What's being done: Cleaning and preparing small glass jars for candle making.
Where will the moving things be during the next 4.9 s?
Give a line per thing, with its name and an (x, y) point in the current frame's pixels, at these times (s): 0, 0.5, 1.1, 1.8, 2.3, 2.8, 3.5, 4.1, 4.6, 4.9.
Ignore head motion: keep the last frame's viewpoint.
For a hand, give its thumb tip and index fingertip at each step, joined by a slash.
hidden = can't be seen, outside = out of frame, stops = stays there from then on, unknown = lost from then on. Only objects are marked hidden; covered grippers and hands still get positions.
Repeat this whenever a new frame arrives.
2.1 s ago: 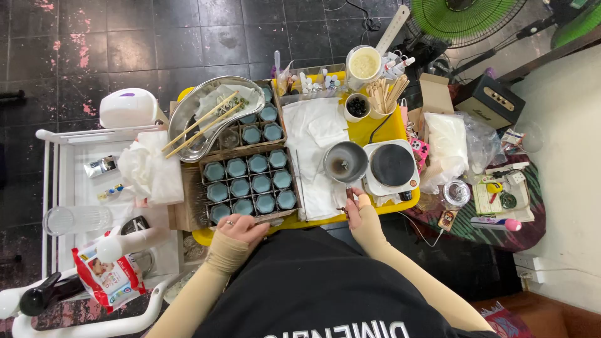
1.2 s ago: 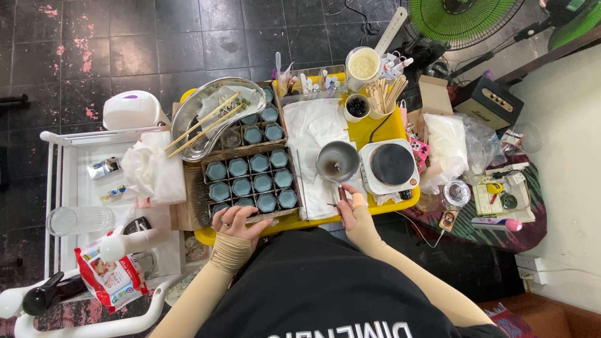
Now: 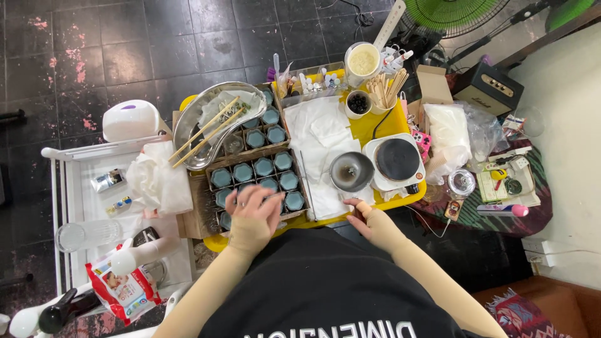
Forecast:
small saucepan with wooden handle: (351, 172) (346, 174) (341, 170) (338, 166) (338, 166) (339, 165) (336, 162) stops
steel kidney tray with chopsticks: (212, 121) (239, 103) (210, 115) (191, 121) (191, 130) stops
white paper tissue: (328, 128) (328, 128) (328, 128) (328, 128) (328, 128) (328, 128) (328, 128) (316, 120) (321, 119) (323, 159)
hexagonal glass jar of blue wax: (267, 98) (267, 98) (267, 98) (267, 98) (268, 93) (267, 90) (260, 167) (228, 210) (245, 189) (288, 179)
left hand: (278, 206)/(282, 198) (249, 128)/(237, 64) (237, 130)/(206, 76) (237, 126)/(194, 75) (275, 103)/(253, 87) (275, 101)/(249, 86) (253, 175)/(256, 159) (225, 219)/(223, 206) (238, 197)/(240, 182) (278, 182)/(284, 165)
right hand: (348, 219)/(344, 203) (347, 223)/(342, 207) (349, 216)/(345, 207) (333, 212)/(332, 198) (327, 213)/(325, 195) (329, 212)/(326, 195) (337, 188)/(345, 193) (320, 138)/(333, 114) (325, 117)/(333, 102) (343, 163)/(330, 130)

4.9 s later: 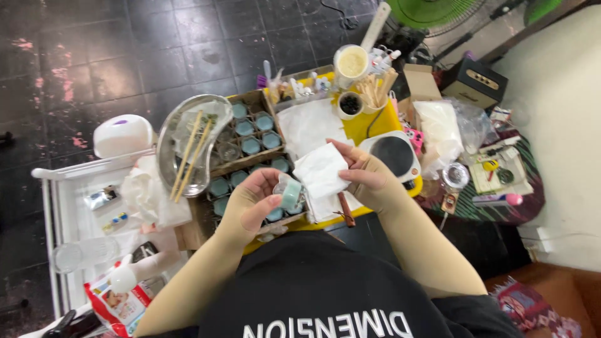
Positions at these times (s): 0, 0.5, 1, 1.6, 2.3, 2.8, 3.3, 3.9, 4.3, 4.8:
white paper tissue: (321, 170) (356, 187) (354, 190) (354, 204) (370, 185) (415, 213) (405, 207) (407, 204) (414, 199) (419, 201)
hexagonal glass jar of blue wax: (288, 192) (334, 185) (340, 204) (338, 208) (381, 204) (408, 146) (410, 147) (419, 147) stops
left hand: (280, 197)/(283, 179) (327, 190)/(327, 175) (323, 197)/(337, 190) (324, 200)/(342, 193) (376, 221)/(377, 192) (403, 161)/(409, 135) (406, 159)/(406, 137) (284, 141)/(276, 132) (279, 134)/(256, 132) (281, 133)/(251, 119)
right hand: (341, 173)/(326, 142) (382, 201)/(358, 201) (359, 194)/(361, 195) (363, 217)/(357, 188) (383, 180)/(369, 190) (421, 207)/(411, 213) (408, 202)/(409, 198) (414, 199)/(416, 199) (429, 194)/(414, 199) (417, 216)/(414, 194)

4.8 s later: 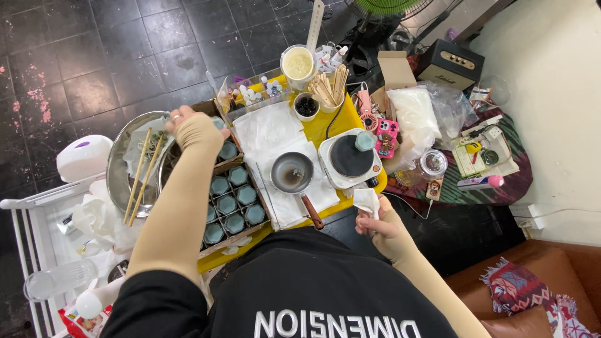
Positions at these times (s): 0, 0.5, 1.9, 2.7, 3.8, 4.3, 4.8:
white paper tissue: (366, 203) (322, 181) (340, 181) (325, 209) (378, 212) (357, 210) (350, 213)
hexagonal glass jar of blue wax: (218, 125) (261, 195) (310, 203) (310, 193) (347, 151) (339, 154) (339, 154)
left hand: (228, 139)/(196, 127) (247, 198)/(268, 182) (314, 224)/(300, 190) (315, 208)/(306, 187) (347, 168)/(335, 132) (227, 162)/(201, 156) (241, 159)/(214, 150)
right hand: (363, 219)/(363, 195) (324, 187)/(316, 180) (332, 184)/(335, 162) (334, 177)/(314, 203) (377, 209)/(372, 197) (356, 204)/(349, 197) (351, 204)/(343, 198)

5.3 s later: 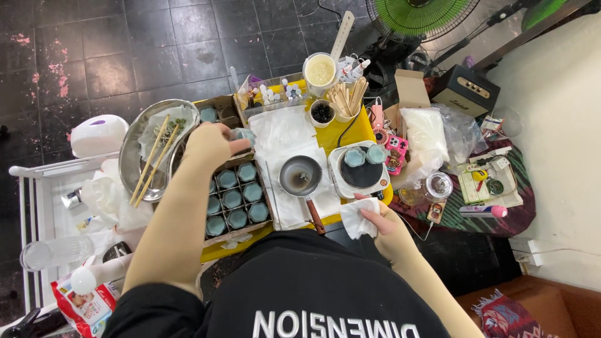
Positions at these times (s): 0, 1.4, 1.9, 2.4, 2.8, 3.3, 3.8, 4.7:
white paper tissue: (359, 218) (311, 207) (315, 184) (329, 183) (328, 206) (319, 230) (303, 221) (343, 193)
hexagonal glass jar of blue wax: (241, 138) (302, 211) (300, 199) (303, 195) (310, 201) (293, 189) (293, 192) (310, 200)
left hand: (248, 147)/(231, 139) (298, 199)/(310, 193) (304, 212)/(303, 183) (304, 209)/(300, 169) (317, 222)/(310, 182) (308, 195)/(286, 172) (309, 204)/(287, 179) (320, 218)/(311, 182)
right hand: (363, 211)/(355, 196) (326, 218)/(315, 212) (319, 201)/(310, 170) (343, 187)/(330, 170) (333, 192)/(320, 191) (330, 230)/(329, 235) (316, 228)/(313, 220) (359, 191)/(342, 172)

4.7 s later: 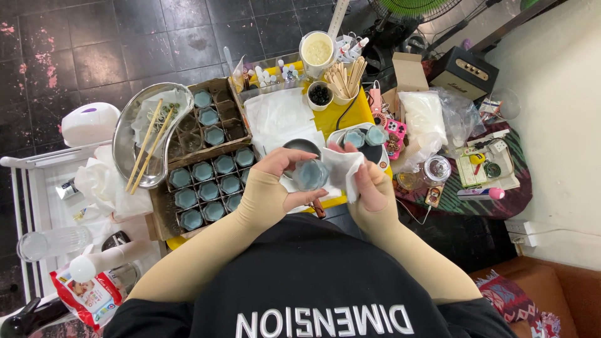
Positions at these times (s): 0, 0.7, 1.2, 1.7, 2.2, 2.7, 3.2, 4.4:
white paper tissue: (343, 171) (315, 199) (331, 193) (342, 178) (341, 190) (392, 205) (383, 202) (377, 186)
hexagonal glass jar of blue wax: (311, 175) (296, 167) (301, 177) (320, 182) (323, 183) (367, 168) (368, 159) (378, 144)
left hand: (320, 196)/(311, 159) (309, 177)/(294, 151) (311, 200)/(303, 164) (325, 202)/(316, 166) (321, 199)/(332, 170) (367, 175)/(382, 157) (368, 167)/(392, 145) (290, 170)/(289, 153)
right hand: (359, 168)/(342, 149) (327, 204)/(319, 211) (334, 214)/(342, 205) (358, 165)/(328, 157) (344, 179)/(333, 184) (405, 196)/(390, 196) (391, 188)/(380, 188) (374, 176)/(384, 173)

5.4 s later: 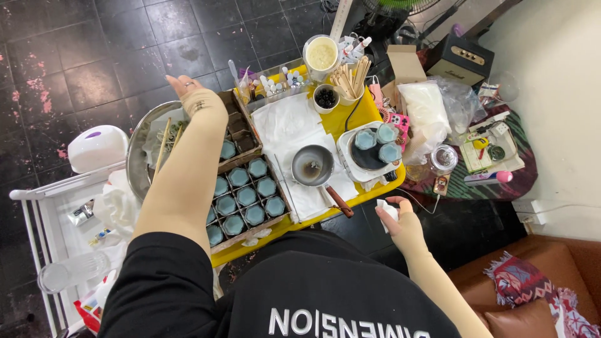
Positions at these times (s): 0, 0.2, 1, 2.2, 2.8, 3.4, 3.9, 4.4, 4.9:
white paper tissue: (386, 213) (387, 212) (383, 204) (347, 186) (338, 198) (352, 187) (350, 219) (360, 200) (358, 194)
hexagonal glass jar of blue wax: hidden hidden (213, 113) (325, 192) (324, 198) (320, 214) (334, 222) (353, 216) (372, 224)
left hand: (168, 80)/(185, 72) (203, 99)/(189, 80) (220, 121)/(198, 110) (309, 200)/(306, 177) (318, 203)/(308, 186) (296, 203)/(308, 186) (328, 219)/(332, 197) (338, 225)/(334, 199) (347, 235)/(366, 229)
right hand: (379, 210)/(389, 200) (380, 209)/(389, 199) (378, 209)/(377, 193) (354, 194)/(337, 175) (343, 208)/(345, 199) (367, 193)/(353, 175) (365, 216)/(353, 213) (372, 209)/(361, 181) (362, 195)/(353, 197)

